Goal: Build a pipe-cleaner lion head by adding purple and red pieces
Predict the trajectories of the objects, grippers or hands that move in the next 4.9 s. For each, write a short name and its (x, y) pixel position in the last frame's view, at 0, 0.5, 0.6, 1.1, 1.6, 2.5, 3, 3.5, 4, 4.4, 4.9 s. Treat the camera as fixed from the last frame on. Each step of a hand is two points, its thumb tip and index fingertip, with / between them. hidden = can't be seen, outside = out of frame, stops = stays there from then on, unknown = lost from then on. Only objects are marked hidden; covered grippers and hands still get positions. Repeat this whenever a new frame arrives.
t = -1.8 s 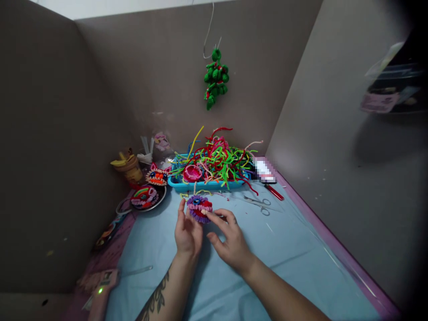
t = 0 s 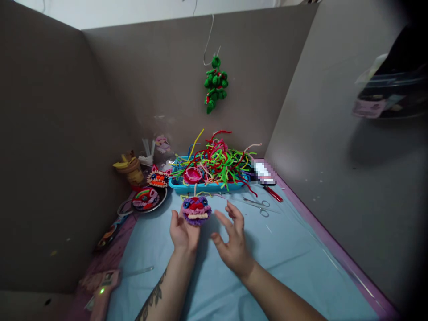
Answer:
purple and red pipe-cleaner lion head: (196, 211) (209, 210) (211, 210) (215, 210) stops
cream pipe-cleaner teeth strip: (197, 217) (210, 218) (212, 218) (216, 220) stops
left hand: (176, 208)/(188, 198) (201, 216)/(198, 199) (206, 220)/(199, 199) (213, 220)/(203, 199) (212, 218)/(202, 199) (213, 218)/(197, 198) (215, 217)/(195, 197) (211, 214)/(194, 198) (209, 214)/(193, 200) (209, 213)/(193, 200) (205, 213)/(196, 200)
right hand: (214, 232)/(215, 212) (220, 217)/(222, 201) (222, 215)/(223, 201) (225, 216)/(226, 201) (224, 218)/(226, 203) (221, 220)/(228, 199) (218, 220)/(230, 199) (225, 216)/(232, 197) (225, 219)/(230, 197) (222, 222)/(231, 198) (226, 220)/(230, 198)

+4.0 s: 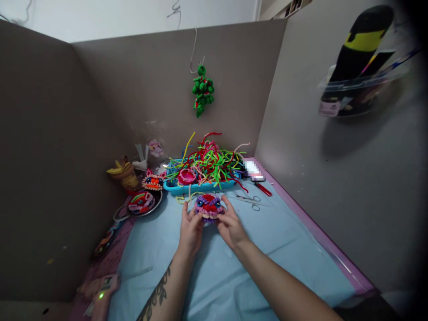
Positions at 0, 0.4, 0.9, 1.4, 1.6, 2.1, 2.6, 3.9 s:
left hand: (202, 212)/(188, 200) (203, 211)/(187, 200) (199, 211)/(190, 200) (203, 211)/(189, 200) (202, 211)/(189, 200) (200, 212)/(190, 200) (203, 213)/(188, 200) (199, 209)/(202, 205)
right hand: (217, 215)/(222, 195) (215, 218)/(223, 195) (218, 216)/(222, 196) (214, 220)/(220, 197) (214, 221)/(220, 197) (214, 221)/(219, 198) (214, 220)/(220, 198) (223, 205)/(219, 201)

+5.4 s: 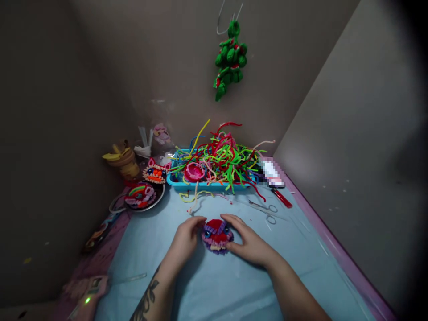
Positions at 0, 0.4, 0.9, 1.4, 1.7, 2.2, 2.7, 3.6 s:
red pipe cleaner: hidden hidden hidden hidden (223, 146) (241, 126) (230, 148) (200, 207)
left hand: (196, 230)/(207, 220) (198, 225)/(206, 217) (199, 215)/(199, 213) (197, 218)/(199, 210) (194, 215)/(196, 207) (192, 214)/(194, 206) (189, 215)/(190, 206) (186, 213)/(190, 200)
right hand: (226, 242)/(220, 216) (220, 236)/(217, 215) (244, 197)/(242, 192) (230, 139)/(232, 133) (230, 151)/(230, 150) (246, 126)/(245, 129) unknown

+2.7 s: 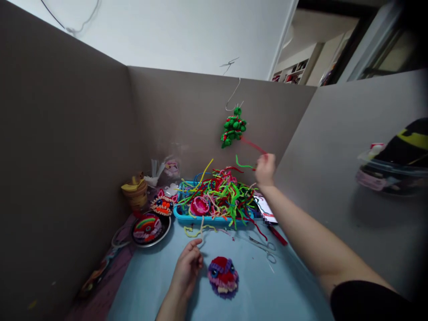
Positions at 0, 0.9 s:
red pipe cleaner: (235, 187) (213, 242)

